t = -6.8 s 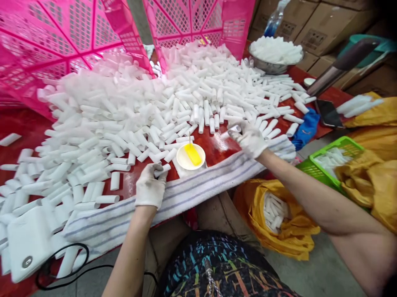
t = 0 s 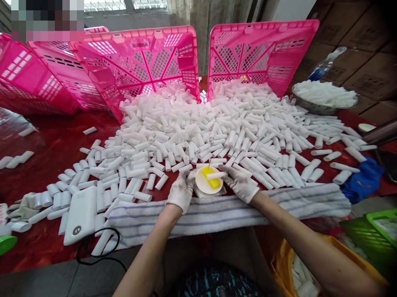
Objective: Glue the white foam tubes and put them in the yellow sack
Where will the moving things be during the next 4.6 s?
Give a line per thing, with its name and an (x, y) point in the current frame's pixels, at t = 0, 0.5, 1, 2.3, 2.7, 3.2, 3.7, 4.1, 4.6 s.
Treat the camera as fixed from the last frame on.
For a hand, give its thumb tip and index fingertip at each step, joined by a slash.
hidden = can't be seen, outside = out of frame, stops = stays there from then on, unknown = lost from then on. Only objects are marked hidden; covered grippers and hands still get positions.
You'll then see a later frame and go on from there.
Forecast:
white foam tube: (191, 176) (188, 178) (197, 188) (235, 213) (254, 220) (270, 231) hidden hidden hidden
white foam tube: (216, 176) (218, 181) (229, 183) (247, 211) (268, 220) hidden hidden hidden hidden
white foam tube: hidden hidden hidden hidden hidden hidden hidden (181, 176) (192, 171)
white foam tube: hidden hidden hidden hidden hidden (255, 184) (259, 186) (253, 180) (217, 173)
left hand: (192, 177)/(190, 173) (191, 178)/(188, 175) (204, 190)/(200, 184) (235, 202)/(236, 210) (249, 205)/(251, 218) (251, 212)/(252, 211) (191, 172)/(192, 164) (186, 178)/(180, 170) (193, 172)/(191, 167)
right hand: (220, 176)/(217, 169) (222, 182)/(220, 179) (231, 186)/(232, 180) (253, 196)/(248, 206) (276, 203)/(269, 215) unknown

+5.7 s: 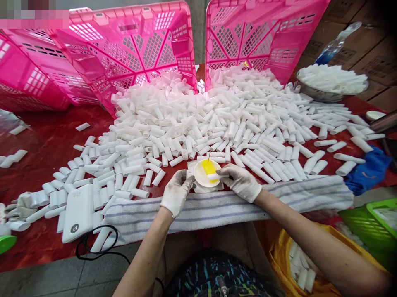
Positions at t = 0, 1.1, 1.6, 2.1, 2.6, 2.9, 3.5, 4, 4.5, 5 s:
white foam tube: (189, 175) (217, 196) (230, 211) hidden hidden hidden hidden hidden hidden hidden
white foam tube: (216, 177) (246, 198) (250, 222) hidden hidden hidden hidden hidden hidden hidden
white foam tube: hidden hidden hidden hidden (175, 176) (189, 172) (183, 173) (188, 179) (192, 182) (215, 196)
white foam tube: hidden hidden hidden hidden hidden (215, 163) (216, 172) (218, 173) (226, 179) (232, 189)
left hand: (194, 176)/(192, 174) (213, 184)/(217, 202) (234, 194)/(235, 210) (168, 179)/(160, 171) (178, 177)/(176, 169) (191, 174)/(188, 168) (189, 172)/(184, 169) (196, 179)/(190, 175) (203, 183)/(196, 177) (214, 191)/(214, 196)
right hand: (219, 177)/(218, 175) (243, 175)/(242, 181) (239, 196)/(242, 209) (282, 189)/(284, 183) unknown

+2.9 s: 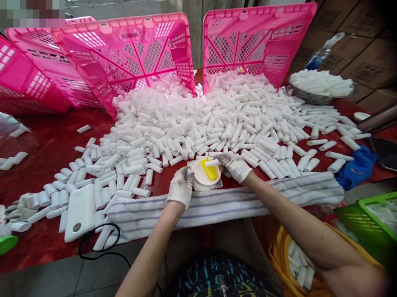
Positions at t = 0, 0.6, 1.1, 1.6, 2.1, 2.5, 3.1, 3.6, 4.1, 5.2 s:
white foam tube: (189, 171) (184, 172) (188, 177) (192, 180) (214, 193) (215, 193) (226, 201) (284, 224) hidden hidden
white foam tube: (214, 163) (215, 171) (216, 172) (224, 177) (230, 185) (228, 190) (238, 201) (304, 229) hidden hidden
white foam tube: hidden hidden hidden hidden hidden hidden hidden hidden (151, 186) (190, 173)
left hand: (191, 173)/(188, 168) (189, 171)/(184, 168) (196, 178)/(190, 174) (202, 181)/(195, 176) (213, 187)/(214, 193) (213, 183)/(214, 195) (222, 184)/(225, 202) (224, 207)/(226, 196) (154, 187)/(153, 182) (192, 174)/(190, 170)
right hand: (217, 158)/(215, 161) (219, 172)/(217, 168) (220, 172)/(216, 168) (226, 177)/(224, 173) (235, 174)/(235, 178) (232, 179)/(233, 184) (230, 197)/(229, 193) (308, 230)/(296, 225) (264, 160)/(260, 157) (238, 161)/(235, 157)

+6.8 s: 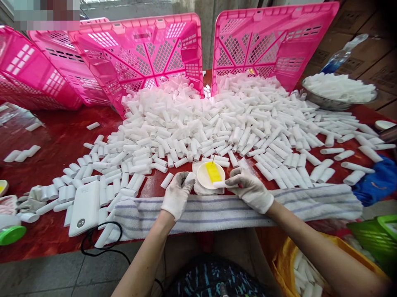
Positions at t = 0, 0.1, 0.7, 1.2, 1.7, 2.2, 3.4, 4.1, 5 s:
white foam tube: (189, 179) (193, 181) (213, 195) (217, 201) (226, 200) (230, 191) hidden (264, 246) hidden
white foam tube: (225, 184) (229, 180) (232, 190) (229, 201) (237, 201) (253, 188) hidden (272, 243) hidden
left hand: (194, 178)/(192, 176) (199, 182)/(196, 177) (217, 198)/(217, 189) (213, 189)/(215, 200) (222, 187)/(223, 196) (229, 195)/(226, 188) unknown
right hand: (227, 185)/(228, 181) (231, 182)/(232, 177) (240, 181)/(236, 182) (231, 189)/(231, 198) (242, 182)/(239, 195) (256, 173)/(250, 168) (322, 194)/(275, 182) (261, 235)/(267, 234) unknown

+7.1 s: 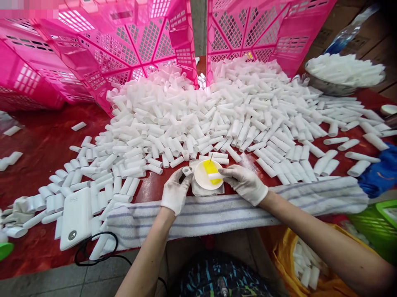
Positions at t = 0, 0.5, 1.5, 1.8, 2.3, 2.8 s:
white foam tube: (187, 172) (188, 178) (221, 207) (235, 218) (259, 220) hidden
white foam tube: (218, 176) (224, 186) (248, 217) (262, 240) (287, 237) hidden
left hand: (192, 174)/(190, 169) (194, 177)/(191, 170) (227, 206)/(226, 204) (233, 201)/(236, 218) (261, 213)/(258, 214) (222, 191)/(197, 163)
right hand: (223, 177)/(220, 174) (227, 183)/(226, 179) (245, 196)/(244, 198) (256, 209)/(255, 220) (281, 202)/(272, 213) (246, 185)/(241, 166)

